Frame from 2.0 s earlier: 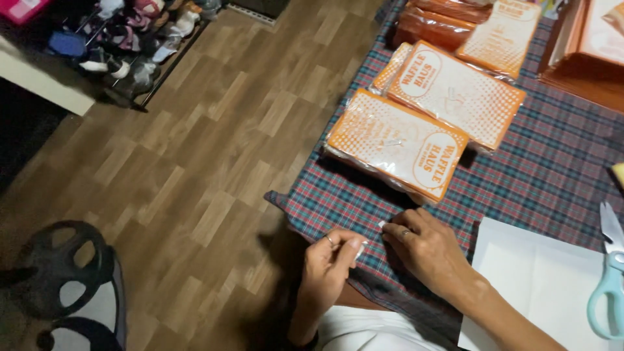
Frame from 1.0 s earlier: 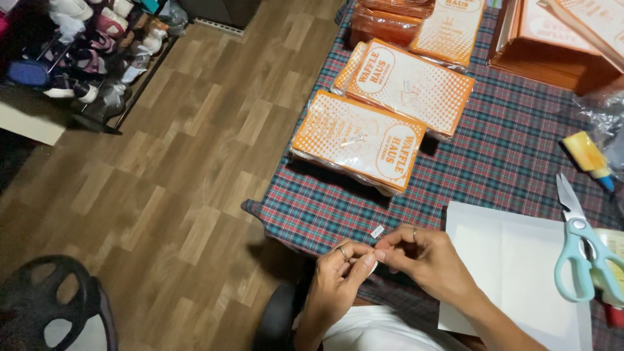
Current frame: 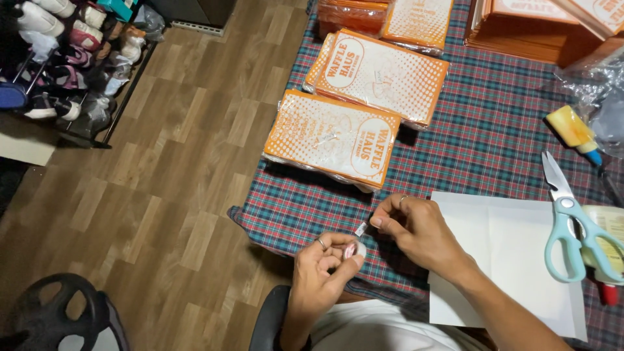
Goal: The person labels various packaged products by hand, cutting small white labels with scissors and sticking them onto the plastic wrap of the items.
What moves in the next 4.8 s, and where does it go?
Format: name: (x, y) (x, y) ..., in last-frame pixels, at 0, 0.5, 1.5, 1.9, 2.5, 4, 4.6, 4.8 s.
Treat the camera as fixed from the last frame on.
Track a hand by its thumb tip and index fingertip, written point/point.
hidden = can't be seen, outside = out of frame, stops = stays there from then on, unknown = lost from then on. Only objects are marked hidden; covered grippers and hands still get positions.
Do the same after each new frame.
small white label: (361, 229) (361, 229) (362, 232) (379, 221) (372, 189) (340, 150) (344, 156) (343, 157)
left hand: (360, 257)/(359, 245) (345, 249)/(352, 242) (356, 243)/(358, 256) (366, 239)/(371, 228) (365, 207)/(369, 208) (321, 172)/(327, 175) (328, 162)/(326, 180) (330, 161)/(327, 177)
right hand: (372, 218)/(378, 226) (366, 217)/(375, 225) (371, 211)/(384, 221) (389, 200)/(398, 209) (450, 54)/(450, 64) (396, 113)/(381, 116) (361, 131)/(366, 144) (358, 135)/(361, 137)

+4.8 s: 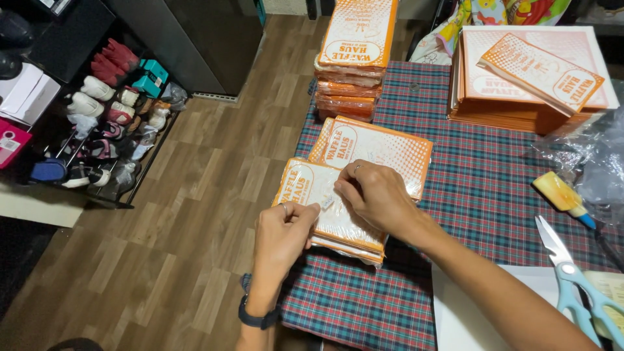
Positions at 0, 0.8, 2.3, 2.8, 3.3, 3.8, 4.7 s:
small clear tape roll: hidden hidden (305, 209) (306, 209) (289, 194) (287, 204) (287, 200)
light blue scissors: (568, 275) (568, 275) (379, 253) (358, 245) (455, 222) (593, 219) (532, 229)
left hand: (315, 208)/(314, 222) (319, 202)/(312, 224) (313, 187)/(309, 215) (314, 188)/(309, 217) (306, 183)/(291, 194) (306, 203)/(281, 198) (308, 194)/(286, 191)
right hand: (338, 185)/(342, 186) (324, 199)/(334, 180) (391, 275)/(399, 293) (365, 261)/(384, 276) (453, 251)/(451, 243) (569, 239)/(623, 257) (333, 169)/(345, 156)

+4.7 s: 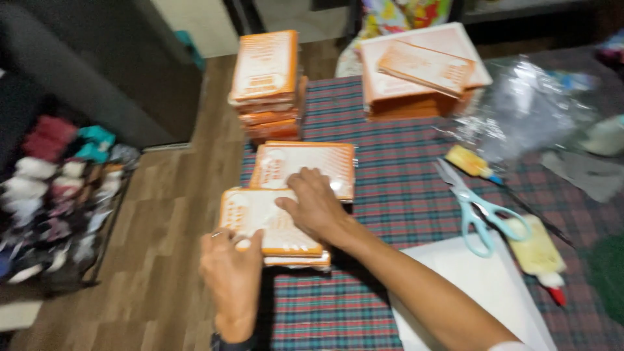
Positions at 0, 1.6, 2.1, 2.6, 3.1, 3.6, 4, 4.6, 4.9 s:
small clear tape roll: (242, 244) hidden (549, 208) (533, 204) stops
white paper sheets: (468, 291) (468, 291) (468, 291) (468, 291) (451, 321) (453, 320) (445, 318) (427, 314) (436, 326)
glue bottle with red cap: (535, 250) (535, 250) (535, 250) (535, 250) (535, 250) (548, 247) (534, 246) stops
left hand: (261, 232)/(239, 235) (291, 242)/(274, 224) (276, 245)/(265, 227) (310, 260)/(296, 251) (392, 303)/(366, 267) (392, 283)/(372, 247) (392, 277)/(372, 245) (395, 312)/(370, 287) (397, 319)/(376, 290)

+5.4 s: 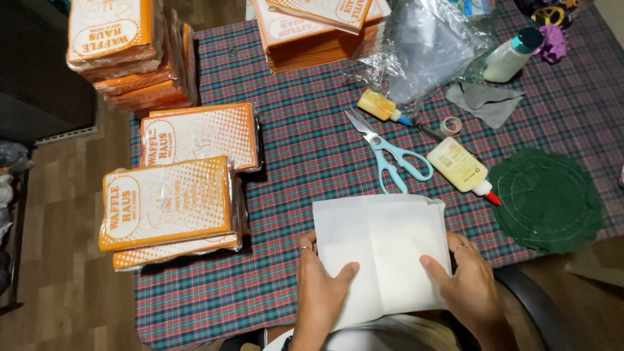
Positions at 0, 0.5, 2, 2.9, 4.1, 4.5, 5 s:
white paper sheets: (382, 255) (382, 246) (368, 233) (362, 238) (372, 240) (382, 251) (378, 240)
left hand: (355, 265)/(321, 236) (340, 261)/(313, 234) (308, 253)/(307, 229) (314, 276)/(279, 232) (299, 288)/(279, 254) (315, 282)/(297, 255) (316, 276)/(304, 253)
right hand: (427, 259)/(435, 238) (424, 250)/(425, 226) (390, 229)/(401, 225) (397, 241)/(398, 220) (402, 249)/(415, 243) (395, 260)/(405, 233) (407, 249)/(418, 224)

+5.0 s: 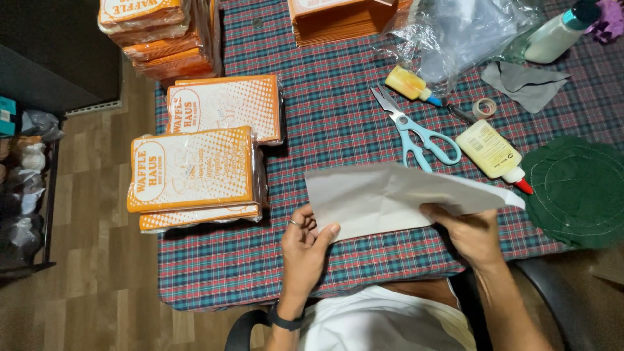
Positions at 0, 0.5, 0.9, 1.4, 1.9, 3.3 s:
white paper sheets: (398, 198) (390, 188) (383, 186) (379, 186) (379, 179) (388, 178)
black pen: (461, 114) (461, 114) (461, 114) (461, 114) (461, 114) (475, 94)
left hand: (335, 227)/(324, 207) (330, 234)/(316, 201) (334, 236)/(308, 198) (334, 233)/(316, 200) (354, 248)/(346, 237) (353, 243)/(347, 230)
right hand: (426, 209)/(439, 186) (428, 206)/(432, 195) (428, 204)/(431, 181) (428, 207)/(438, 186) (428, 205)/(444, 177) (473, 104)/(477, 98)

